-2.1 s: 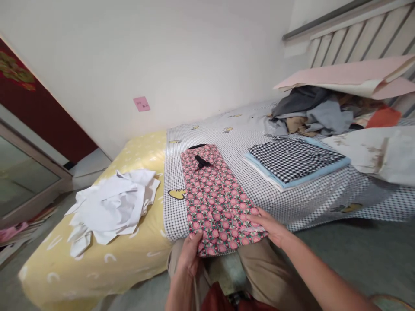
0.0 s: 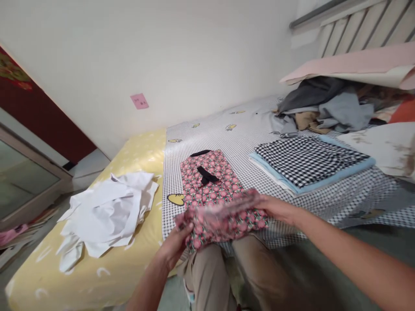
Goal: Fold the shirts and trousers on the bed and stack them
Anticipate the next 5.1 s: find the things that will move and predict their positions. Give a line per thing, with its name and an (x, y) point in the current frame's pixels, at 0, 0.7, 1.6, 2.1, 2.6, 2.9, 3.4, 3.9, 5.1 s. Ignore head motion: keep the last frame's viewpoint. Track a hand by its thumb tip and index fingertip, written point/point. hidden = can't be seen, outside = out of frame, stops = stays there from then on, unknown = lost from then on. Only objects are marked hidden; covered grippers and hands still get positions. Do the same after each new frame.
left hand: (197, 227)/(199, 224) (194, 205)/(198, 207) (192, 227)/(187, 211) (188, 224)/(183, 212) (200, 203)/(201, 192) (198, 203)/(198, 193) (212, 197)/(211, 186) (213, 197)/(210, 186) (208, 197)/(207, 186)
right hand: (249, 211)/(243, 209) (241, 188)/(241, 179) (213, 207)/(205, 200) (212, 207)/(203, 199) (208, 206)/(202, 197) (242, 182)/(236, 177) (240, 183)/(239, 184) (251, 185)/(242, 190) (237, 181)/(238, 180)

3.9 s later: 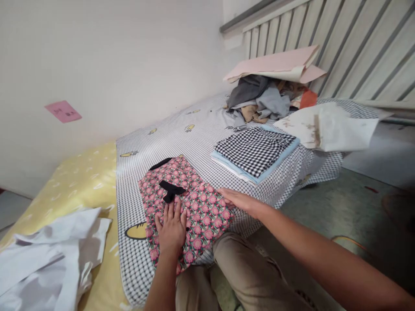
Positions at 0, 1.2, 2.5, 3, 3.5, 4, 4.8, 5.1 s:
left hand: (183, 213)/(178, 201) (179, 215)/(175, 202) (181, 214)/(176, 203) (179, 214)/(175, 201) (174, 204)/(173, 197) (188, 208)/(188, 197) (189, 211)/(190, 200) (191, 211)/(190, 200)
right hand: (218, 190)/(211, 197) (205, 187)/(206, 185) (177, 185)/(175, 182) (187, 173)/(181, 176) (237, 216)/(231, 209) (223, 227)/(218, 216) (199, 211)/(191, 199) (195, 213)/(189, 200)

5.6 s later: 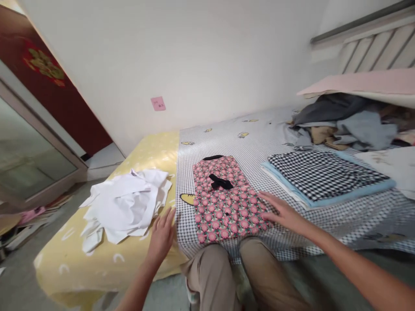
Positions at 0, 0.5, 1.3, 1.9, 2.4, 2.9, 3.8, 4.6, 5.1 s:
pink floral shirt with black collar: (226, 199) (225, 198) (225, 201) (229, 223) (217, 195) (216, 197) stops
left hand: (172, 223)/(176, 210) (200, 240)/(200, 215) (193, 210)/(205, 201) (200, 240)/(205, 229) (192, 184)/(196, 189) (195, 192)/(193, 193) (192, 211)/(187, 204) (209, 192)/(207, 184) (210, 191)/(207, 183)
right hand: (262, 211)/(255, 194) (263, 224)/(249, 207) (257, 210)/(246, 202) (267, 233)/(262, 233) (232, 173)/(231, 177) (232, 179)/(229, 177) (213, 197)/(210, 188) (216, 196)/(213, 187) (261, 203)/(255, 200)

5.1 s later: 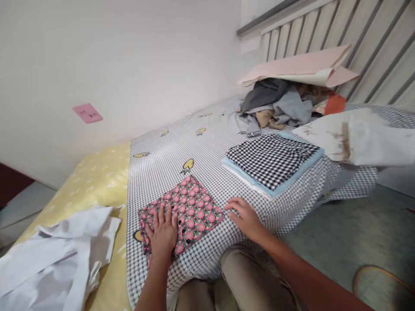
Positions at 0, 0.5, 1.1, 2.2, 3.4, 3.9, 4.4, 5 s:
left hand: (174, 215)/(169, 205) (175, 216)/(169, 205) (174, 216)/(168, 206) (175, 219)/(170, 207) (176, 218)/(171, 207) (156, 254)/(156, 238) (164, 218)/(161, 205) (160, 216)/(155, 208)
right hand: (230, 212)/(224, 210) (216, 218)/(213, 202) (216, 226)/(214, 215) (213, 201)/(214, 198) (202, 214)/(198, 201) stops

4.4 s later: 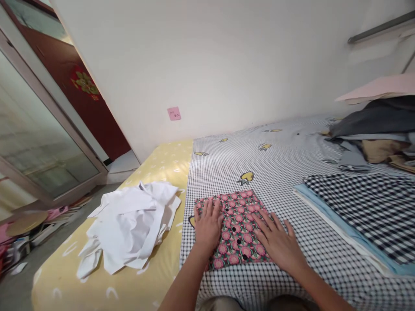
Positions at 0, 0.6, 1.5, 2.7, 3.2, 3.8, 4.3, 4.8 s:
pink floral shirt with black collar: (232, 227) (232, 227) (235, 228) (233, 219) (235, 180) (251, 227) (256, 229) (254, 232)
left hand: (219, 214)/(217, 200) (213, 210)/(208, 200) (198, 257)/(192, 238) unknown
right hand: (257, 230)/(253, 215) (257, 229)/(253, 214) (286, 272)/(278, 244) (233, 231)/(223, 226) (244, 171)/(240, 171) (301, 243)/(290, 232) (298, 236)/(307, 225) (321, 246)/(316, 227)

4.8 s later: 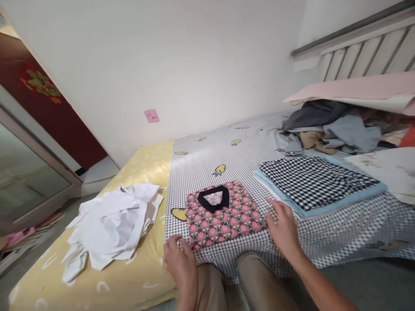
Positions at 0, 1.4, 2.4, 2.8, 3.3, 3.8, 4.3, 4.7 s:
left hand: (184, 235)/(184, 235) (207, 210)/(196, 204) (209, 210)/(197, 202) (202, 208)/(196, 201) (188, 207)/(186, 208) (187, 202)/(188, 203) (188, 200)/(185, 195) (218, 207)/(219, 196)
right hand: (264, 211)/(263, 200) (227, 209)/(225, 198) (252, 193)/(246, 191) (239, 196)/(239, 192) (238, 196)/(240, 195) (242, 190)/(245, 195) (245, 186)/(244, 182) (248, 183)/(244, 181)

